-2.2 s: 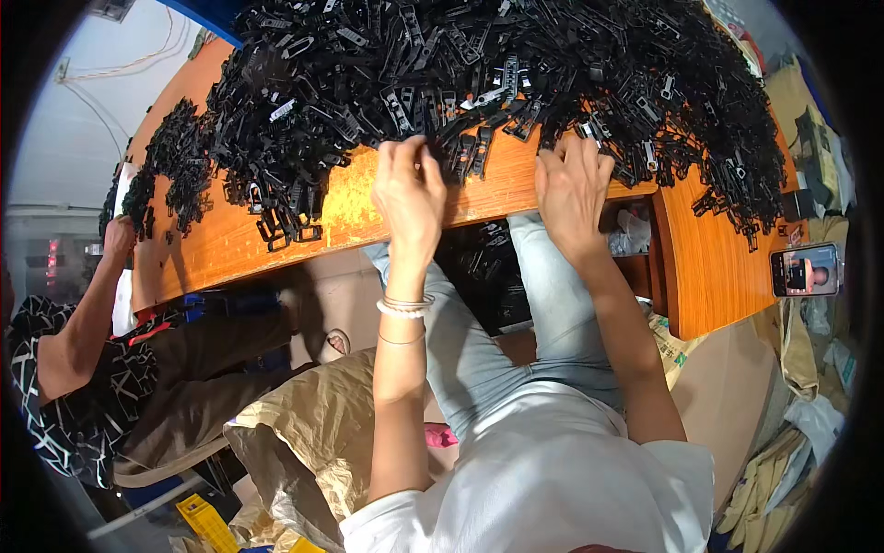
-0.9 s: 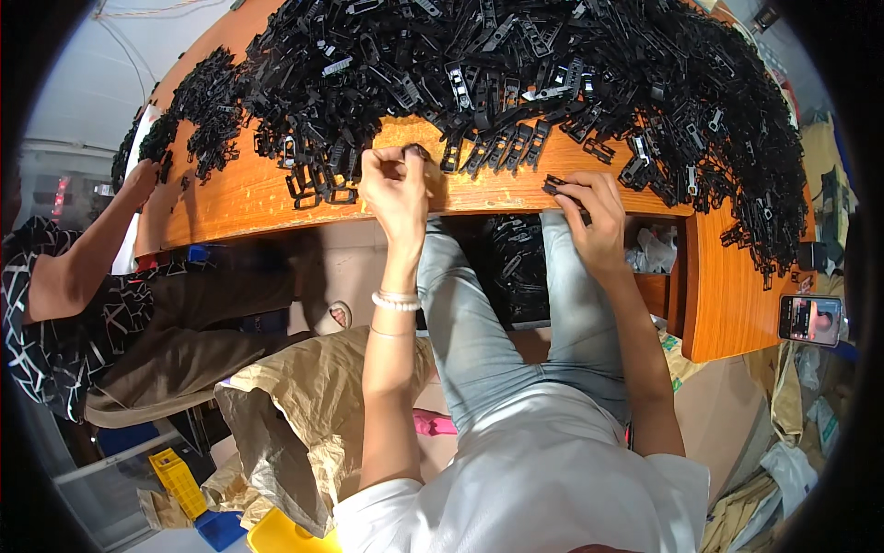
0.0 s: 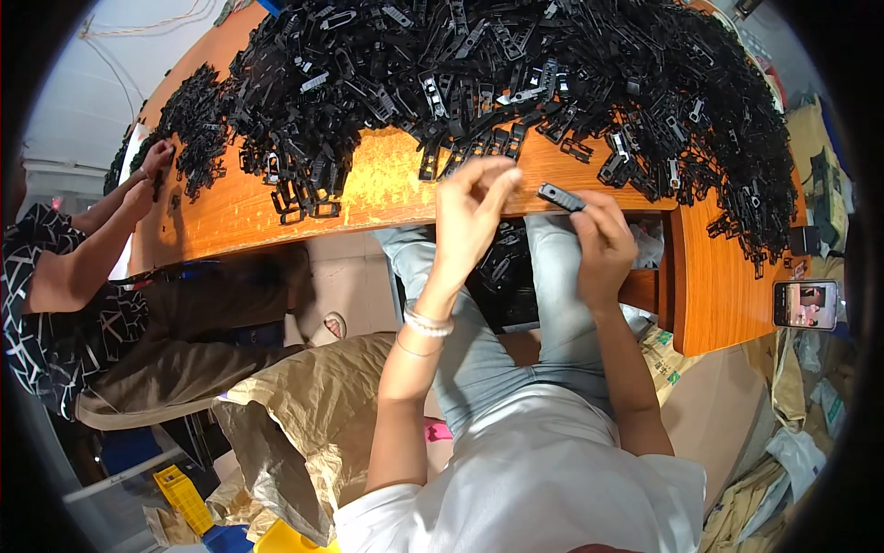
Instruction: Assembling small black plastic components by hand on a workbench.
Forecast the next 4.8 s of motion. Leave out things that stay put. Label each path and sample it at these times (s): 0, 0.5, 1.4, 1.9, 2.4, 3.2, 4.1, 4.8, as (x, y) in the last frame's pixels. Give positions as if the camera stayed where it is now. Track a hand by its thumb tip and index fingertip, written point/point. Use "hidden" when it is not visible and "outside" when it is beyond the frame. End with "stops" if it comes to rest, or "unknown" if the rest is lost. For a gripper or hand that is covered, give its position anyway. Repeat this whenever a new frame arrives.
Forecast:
long black plastic plate: (514, 141) (519, 139) (532, 198) (568, 195) (547, 193) (564, 203) (537, 228) hidden
black plastic latch lever: hidden hidden hidden hidden hidden (521, 168) (534, 216) hidden
left hand: (513, 178)/(511, 166) (513, 161)/(502, 156) (557, 211)/(555, 211) (548, 90)/(545, 92) (549, 84)/(539, 85) (529, 182)/(525, 151) (536, 246)/(530, 204) (315, 213)/(310, 203)
right hand: (572, 216)/(572, 200) (588, 201)/(580, 191) (569, 208)/(566, 197) (595, 202)/(587, 187) (557, 200)/(556, 184) (591, 205)/(581, 190) (568, 225)/(563, 191) (531, 259)/(518, 249)

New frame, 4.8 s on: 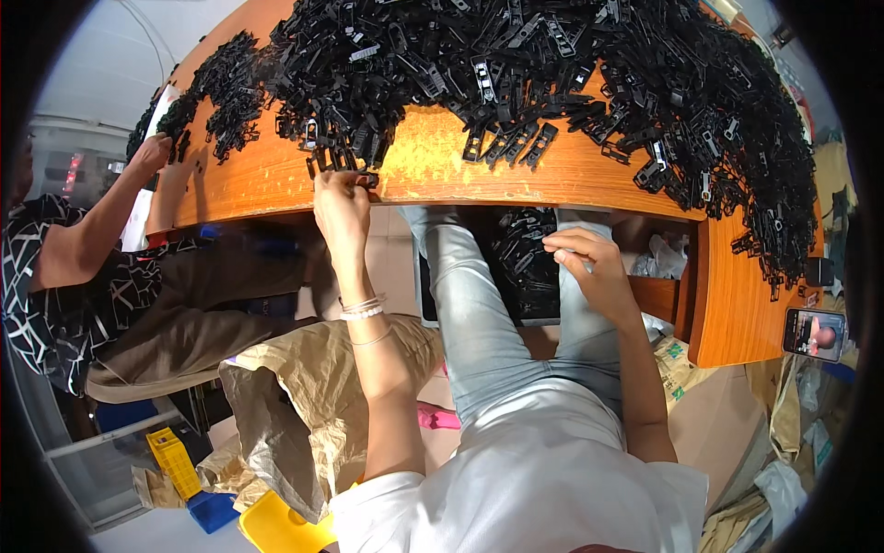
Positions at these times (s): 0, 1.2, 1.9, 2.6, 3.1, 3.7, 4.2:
black plastic buckle frame: (362, 180) (544, 209) (602, 194) (614, 186) hidden hidden hidden
small black plastic clip: (616, 153) (549, 211) hidden hidden hidden hidden hidden
long black plastic plate: hidden hidden (581, 105) (590, 182) (583, 190) (590, 189) (589, 184)
black plastic latch lever: hidden hidden hidden hidden hidden (612, 65) (580, 68)
left hand: (349, 183)/(345, 173) (546, 228)/(541, 192) (572, 119)/(569, 113) (581, 190)/(590, 184) (600, 203)/(593, 200) (608, 75)/(608, 76) (575, 68)/(565, 63)
right hand: (563, 252)/(550, 241) (559, 228)/(562, 213) (615, 202)/(613, 194) (631, 197)/(624, 193) (612, 206)/(613, 192) (611, 201)/(608, 190) (609, 195)/(608, 184)

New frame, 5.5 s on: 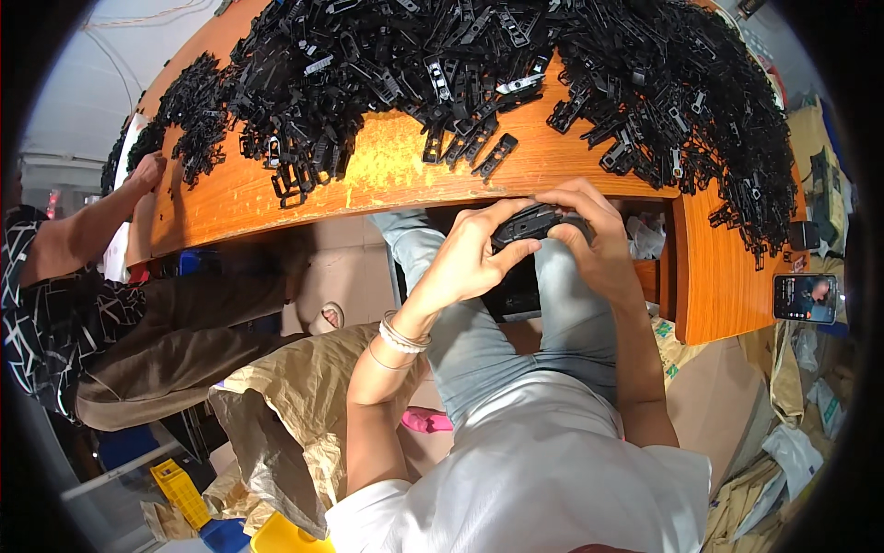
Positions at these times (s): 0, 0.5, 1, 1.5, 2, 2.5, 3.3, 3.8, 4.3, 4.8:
long black plastic plate: (532, 227) (533, 227) (509, 246) hidden hidden hidden hidden hidden hidden hidden
black plastic buckle frame: hidden hidden hidden (331, 162) (437, 183) (415, 170) (503, 204) (592, 189) (604, 177) (588, 175)
small black plastic clip: (562, 118) (562, 118) (562, 118) (562, 118) (562, 118) (558, 113) (515, 202) hidden hidden hidden
long black plastic plate: hidden hidden hidden hidden hidden hidden (568, 117) (568, 117) (579, 153) (565, 165)
left hand: (531, 247)/(529, 203) (532, 245)/(537, 205) (488, 234)/(477, 208) (345, 167)/(336, 165) (429, 192)/(424, 186) (418, 179)/(404, 167) (513, 219)/(486, 177) (560, 152)/(559, 151) (567, 138)/(564, 152) (557, 138)/(564, 181)
right hand: (557, 232)/(543, 196) (545, 236)/(546, 196) (535, 239)/(523, 223) (533, 236)/(524, 226) (553, 142)/(551, 130) (551, 121)/(566, 110) (538, 211)/(525, 195) (600, 208)/(598, 194) (623, 190)/(618, 182) (611, 182)/(602, 178)

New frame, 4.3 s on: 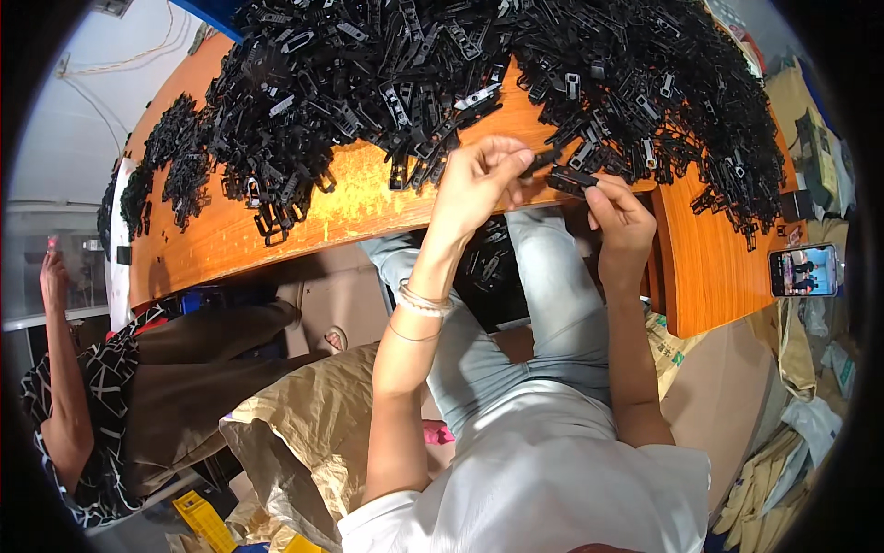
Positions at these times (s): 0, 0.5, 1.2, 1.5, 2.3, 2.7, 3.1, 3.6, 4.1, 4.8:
black plastic buckle frame: (570, 181) (552, 182) hidden hidden hidden hidden hidden hidden hidden hidden
long black plastic plate: (540, 160) (526, 176) (555, 191) (532, 191) (528, 191) (515, 213) (494, 231) hidden hidden hidden
black plastic latch lever: hidden hidden hidden hidden (523, 164) (505, 195) (494, 221) hidden hidden hidden
black plastic buckle frame: hidden hidden hidden hidden (322, 182) (322, 182) (322, 182) (324, 185) (370, 197) (442, 234)
small black plastic clip: hidden hidden hidden hidden (516, 142) (516, 142) (516, 142) (516, 142) (518, 141) (474, 244)
left hand: (526, 148)/(526, 161) (515, 149)/(528, 191) (555, 139)/(541, 156) (537, 92)/(524, 86) (490, 177)/(512, 166) (506, 226)/(500, 197) (487, 244)/(492, 221) (327, 180)/(321, 185) (375, 212)/(363, 209) (426, 227)/(445, 205)
right hand: (592, 192)/(586, 184) (577, 186)/(568, 183) (574, 191)/(566, 179) (557, 191)/(550, 180) (552, 194)/(548, 175) (545, 206)/(540, 171) (524, 226)/(514, 205) (515, 230)/(501, 224) (509, 143)/(524, 134) (500, 241)/(488, 237)

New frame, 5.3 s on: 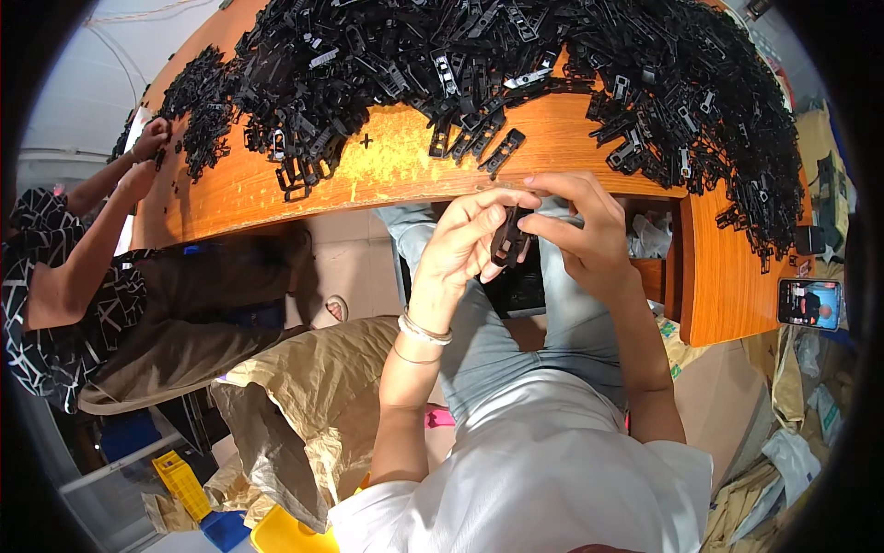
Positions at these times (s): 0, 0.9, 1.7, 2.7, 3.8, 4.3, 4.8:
black plastic buckle frame: (508, 239) (582, 184) (573, 197) hidden hidden hidden hidden
long black plastic plate: (503, 151) (533, 162) (551, 195) (579, 166) (551, 150) (527, 213) (527, 214)
black plastic latch lever: hidden hidden hidden hidden (504, 50) (516, 173) (524, 194)
left hand: (498, 201)/(533, 202) (530, 177)/(523, 169) (538, 202)/(547, 202) (565, 113)/(559, 116) (500, 63)/(502, 67) (520, 160)/(517, 159) (527, 228)/(523, 185)
right hand: (551, 225)/(529, 218) (608, 183)/(596, 178) (600, 192)/(588, 197) (596, 179)/(591, 166) (565, 162)/(567, 145) (557, 210)/(549, 186) (552, 220)/(553, 191)

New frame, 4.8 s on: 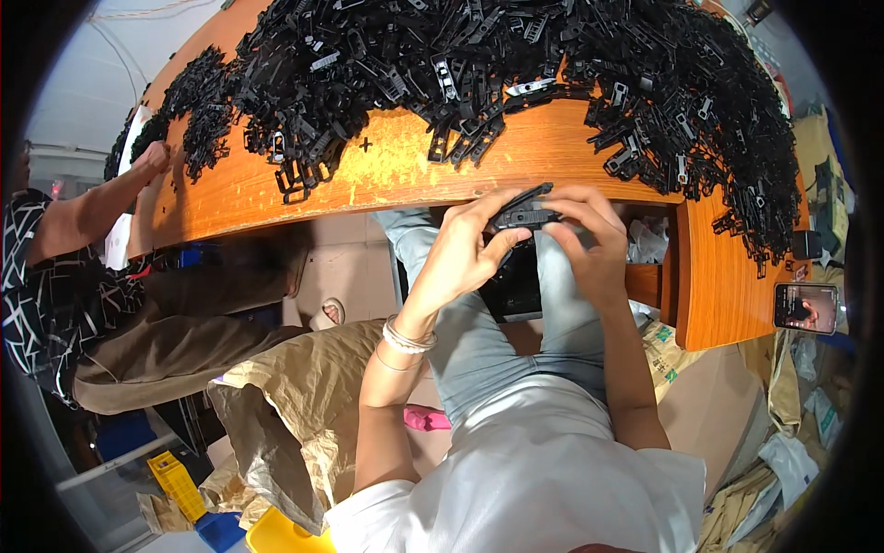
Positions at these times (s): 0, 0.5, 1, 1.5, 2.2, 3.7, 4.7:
tiny black cross-shaped pin: (365, 144) (365, 144) (365, 144) (367, 150) (462, 199) hidden hidden
left hand: (525, 233)/(522, 190) (517, 243)/(508, 202) (518, 244)/(515, 205) (388, 161)/(386, 152) (467, 206)/(458, 210) (580, 188)/(575, 182) (526, 181)/(516, 170)
right hand: (550, 225)/(551, 196) (541, 233)/(535, 184) (540, 224)/(533, 198) (498, 224)/(482, 232) (613, 293)/(597, 293) (640, 169)/(646, 149) (553, 181)/(555, 166)

